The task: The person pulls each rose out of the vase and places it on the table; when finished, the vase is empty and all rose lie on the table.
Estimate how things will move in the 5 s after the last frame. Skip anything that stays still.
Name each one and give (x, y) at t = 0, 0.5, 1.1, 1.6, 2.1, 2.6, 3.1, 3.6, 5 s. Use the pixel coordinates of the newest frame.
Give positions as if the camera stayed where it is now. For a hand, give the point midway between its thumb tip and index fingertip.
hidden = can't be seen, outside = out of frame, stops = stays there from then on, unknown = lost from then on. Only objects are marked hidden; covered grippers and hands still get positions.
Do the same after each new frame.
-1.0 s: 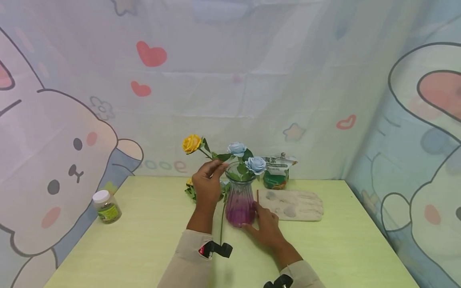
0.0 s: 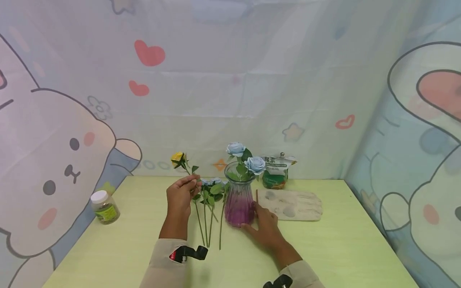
yellow rose: (190, 174) (186, 190) (188, 196) (187, 199) (184, 200) (183, 190) stops
light blue rose: (252, 169) (252, 169) (252, 169) (252, 169) (252, 169) (252, 169) (252, 169) (252, 169) (216, 163)
left hand: (197, 176) (193, 194) (194, 201) (194, 202) (193, 203) (195, 199) (206, 186) (222, 170) (213, 159)

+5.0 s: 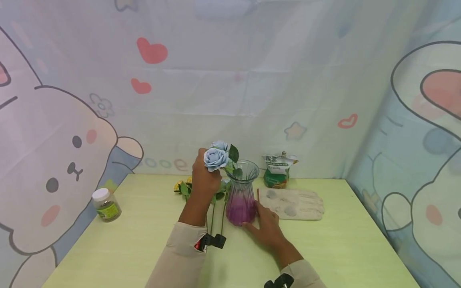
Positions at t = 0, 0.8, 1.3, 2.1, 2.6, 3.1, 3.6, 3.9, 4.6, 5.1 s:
light blue rose: (218, 162) (209, 162) (208, 154) (199, 155) (184, 157) (166, 156) (169, 166) (171, 179) (173, 199) (179, 199)
left hand: (214, 158) (205, 155) (210, 164) (216, 160) (202, 157) (185, 155) (182, 167) (182, 183) (177, 202) (181, 201)

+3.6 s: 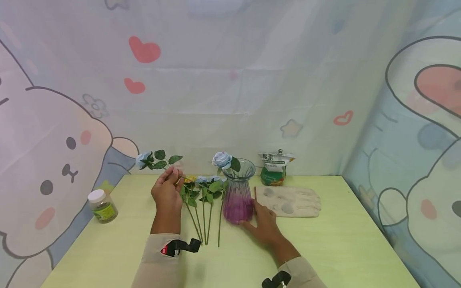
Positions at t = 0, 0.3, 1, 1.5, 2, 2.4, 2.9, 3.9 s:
light blue rose: (164, 166) (167, 179) (169, 198) (175, 199) (183, 198) (183, 198) stops
left hand: (178, 167) (179, 183) (174, 201) (178, 200) (185, 199) (187, 200) (195, 187) (219, 174)

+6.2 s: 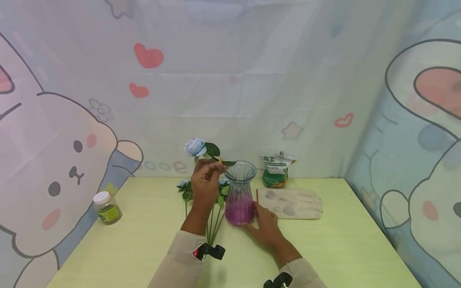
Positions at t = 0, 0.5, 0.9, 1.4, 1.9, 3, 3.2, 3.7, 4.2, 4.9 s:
light blue rose: (210, 158) (209, 160) (206, 157) (200, 155) (185, 164) (187, 176) (183, 181) (175, 190) (172, 196) (168, 200)
left hand: (222, 165) (225, 168) (221, 165) (216, 161) (200, 160) (193, 177) (190, 181) (181, 192) (179, 200) (176, 203)

